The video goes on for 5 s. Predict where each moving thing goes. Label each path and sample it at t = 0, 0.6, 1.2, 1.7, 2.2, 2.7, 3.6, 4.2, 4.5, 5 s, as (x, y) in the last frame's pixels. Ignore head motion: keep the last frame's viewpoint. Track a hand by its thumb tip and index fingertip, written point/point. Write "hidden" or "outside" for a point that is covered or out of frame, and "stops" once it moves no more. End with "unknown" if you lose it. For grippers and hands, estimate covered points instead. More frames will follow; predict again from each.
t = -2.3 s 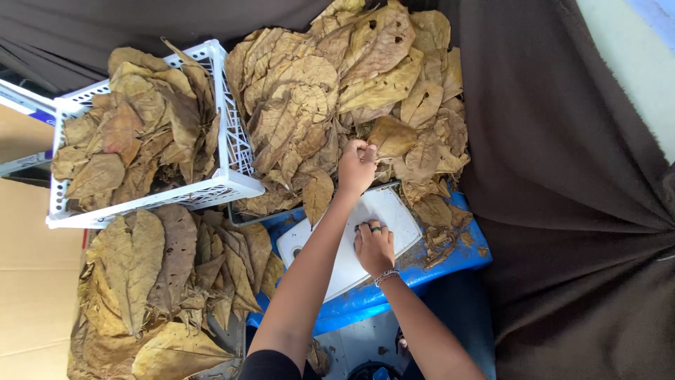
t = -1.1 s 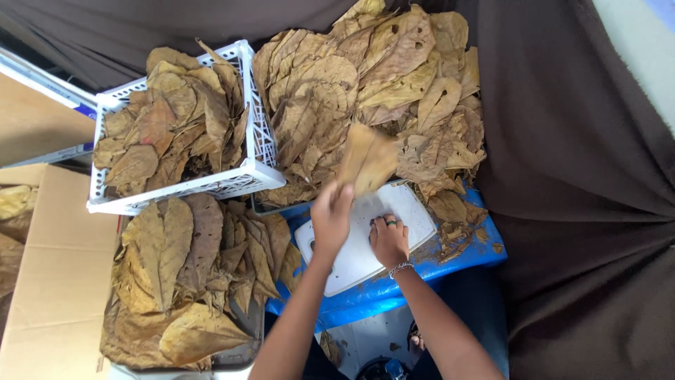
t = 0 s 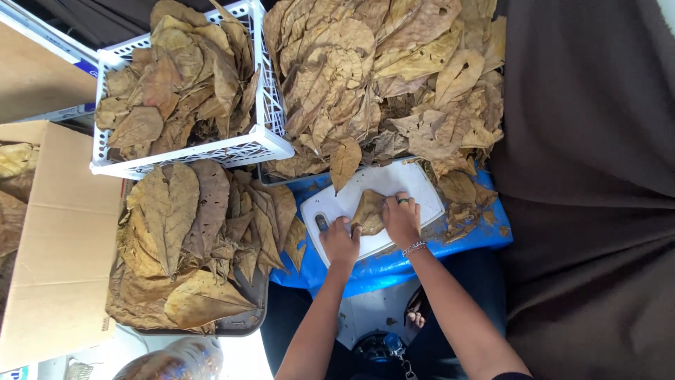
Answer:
broad tan dried leaf: (370, 212) (373, 211) (375, 207) (375, 208) (384, 206) (385, 205) (384, 204) (379, 208) (385, 205) (384, 206)
small blue-grey wiping cloth: (394, 202) (384, 209) (372, 199) (366, 197) (374, 200) (370, 204) (372, 208) (383, 200) (367, 215) (370, 221)
left hand: (360, 229)/(348, 222) (364, 230)/(362, 210) (365, 228)/(358, 210) (368, 230)/(361, 215) (364, 229)/(359, 222) (367, 230)/(360, 226) (367, 232)/(356, 231) stops
right hand: (384, 204)/(389, 205) (374, 218)/(376, 215) (368, 219)/(365, 203) (364, 212)/(359, 199) (372, 214)/(367, 202) (371, 217)/(365, 207) (370, 221)/(364, 211) (379, 211)/(377, 200) (362, 224)/(362, 214) (366, 233)/(364, 223)

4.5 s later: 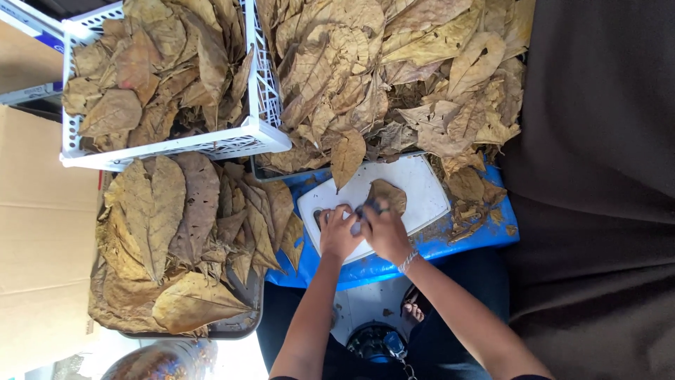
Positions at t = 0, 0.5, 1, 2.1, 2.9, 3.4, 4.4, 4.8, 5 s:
small blue-grey wiping cloth: (368, 210) (370, 215) (372, 198) (398, 176) (422, 255) (381, 225) (363, 204) (380, 187) (373, 195)
right hand: (362, 219)/(362, 208) (366, 227)/(364, 217) (368, 215)/(364, 202) (393, 185)/(395, 175) (422, 253)/(420, 248) (378, 225)/(378, 221) (363, 213)/(359, 202) (379, 195)/(379, 185) (371, 210)/(365, 199)

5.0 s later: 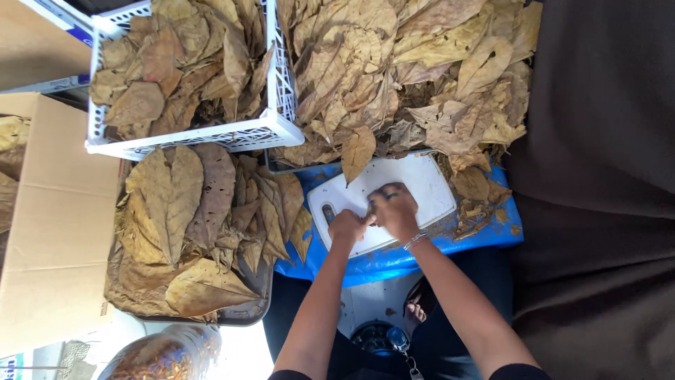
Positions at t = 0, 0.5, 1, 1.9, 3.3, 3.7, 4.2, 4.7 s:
small blue-grey wiping cloth: (380, 194) (379, 195) (375, 197) (400, 187) (396, 173) (398, 177) (393, 175) (392, 182)
right hand: (378, 209)/(372, 198) (376, 206)/(372, 192) (369, 211)/(372, 196) (396, 195)/(397, 188) (390, 182)/(392, 174) (392, 183)/(394, 175) (389, 182)/(390, 175) (388, 185)/(388, 180)

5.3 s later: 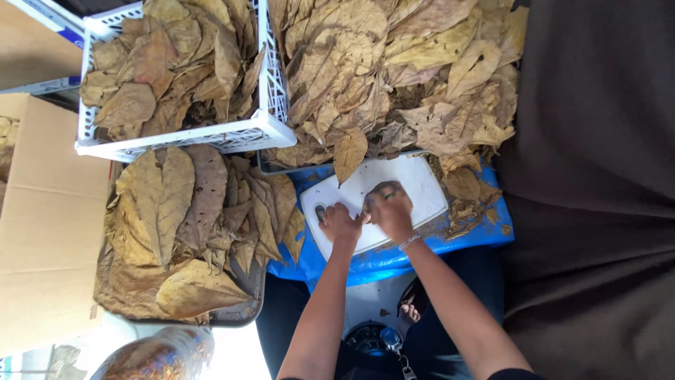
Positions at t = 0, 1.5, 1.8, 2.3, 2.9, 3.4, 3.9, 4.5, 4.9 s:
broad tan dried leaf: (385, 196) (380, 202) (389, 199) (387, 199) (381, 201) (385, 199) (383, 210) (278, 231) (158, 201)
small blue-grey wiping cloth: (378, 194) (391, 192) (371, 210) (373, 199) (394, 179) (410, 176) (413, 205) (406, 197) (405, 196)
left hand: (366, 215)/(346, 215) (363, 215)/(347, 214) (364, 217)/(347, 214) (363, 217)/(346, 214) (365, 215)/(346, 211) (365, 213)/(346, 210) (359, 217)/(350, 217) (268, 266)/(259, 262) (172, 229)/(171, 229)
right hand: (370, 204)/(370, 194) (384, 194)/(387, 191) (367, 216)/(370, 211) (369, 197)/(369, 191) (384, 182)/(392, 179) (401, 181)/(409, 176) (409, 206)/(412, 204) (401, 204)/(403, 197) (399, 201)/(404, 197)

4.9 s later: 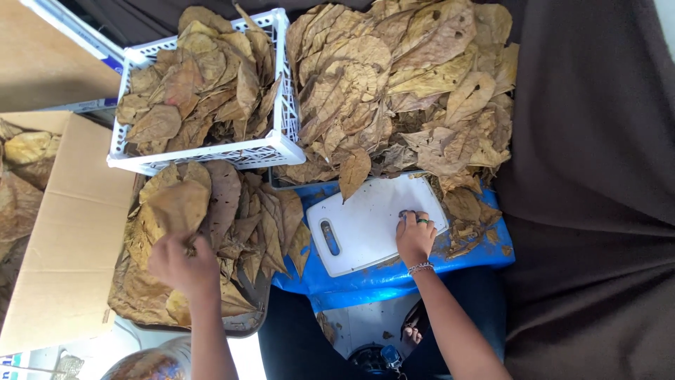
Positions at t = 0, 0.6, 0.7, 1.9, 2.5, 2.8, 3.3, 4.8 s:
broad tan dried leaf: (179, 208) (194, 208) stops
small blue-grey wiping cloth: (407, 215) (406, 214) (404, 213) (404, 211) (404, 211) (405, 210) (405, 210) (374, 231)
narrow torn brown leaf: hidden hidden hidden (321, 98) (329, 95) (330, 87) (342, 104) (381, 236)
left hand: (189, 236)/(188, 235) (266, 236)/(258, 235) (315, 240)/(308, 237) (328, 116)/(319, 109) (330, 119)/(323, 121) (343, 115)/(328, 108) (338, 119)/(340, 125) (370, 246)/(367, 241)
right hand: (401, 220)/(406, 217) (399, 218)/(404, 215) (398, 217)/(403, 214) (397, 217)/(402, 211) (398, 216)/(402, 212) (398, 216)/(403, 211) (399, 215)/(403, 211) (370, 240)/(372, 230)

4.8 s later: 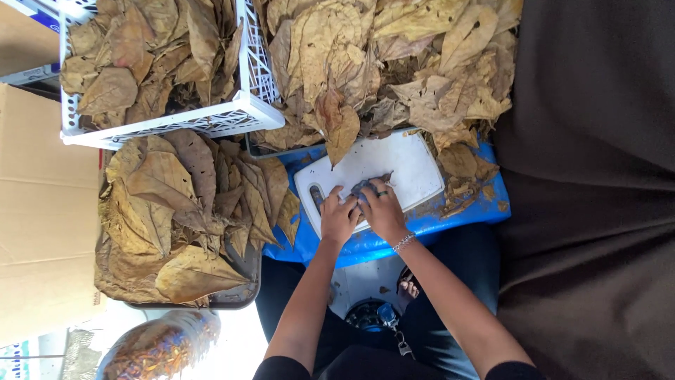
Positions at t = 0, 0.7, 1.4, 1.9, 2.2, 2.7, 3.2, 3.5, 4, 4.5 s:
small blue-grey wiping cloth: (363, 189) (380, 172) (364, 185) (368, 186) (391, 176) (405, 207) (380, 228) (363, 253) (373, 234) (370, 237)
narrow torn brown leaf: (371, 193) (370, 194) (371, 192) (370, 191) (375, 192) (385, 181) (358, 187) (371, 198) (374, 191) (385, 192)
left hand: (360, 205)/(357, 199) (368, 211)/(360, 191) (369, 216)/(357, 191) (372, 217)/(359, 190) (372, 214)/(364, 190) stops
right hand: (360, 198)/(361, 188) (378, 177)/(378, 168) (363, 204)/(358, 191) (366, 196)/(362, 187) (391, 179)/(389, 160) (412, 194)/(423, 195) (377, 224)/(381, 206) (362, 241)/(374, 227) (370, 219)/(373, 203) (369, 217)/(381, 195)

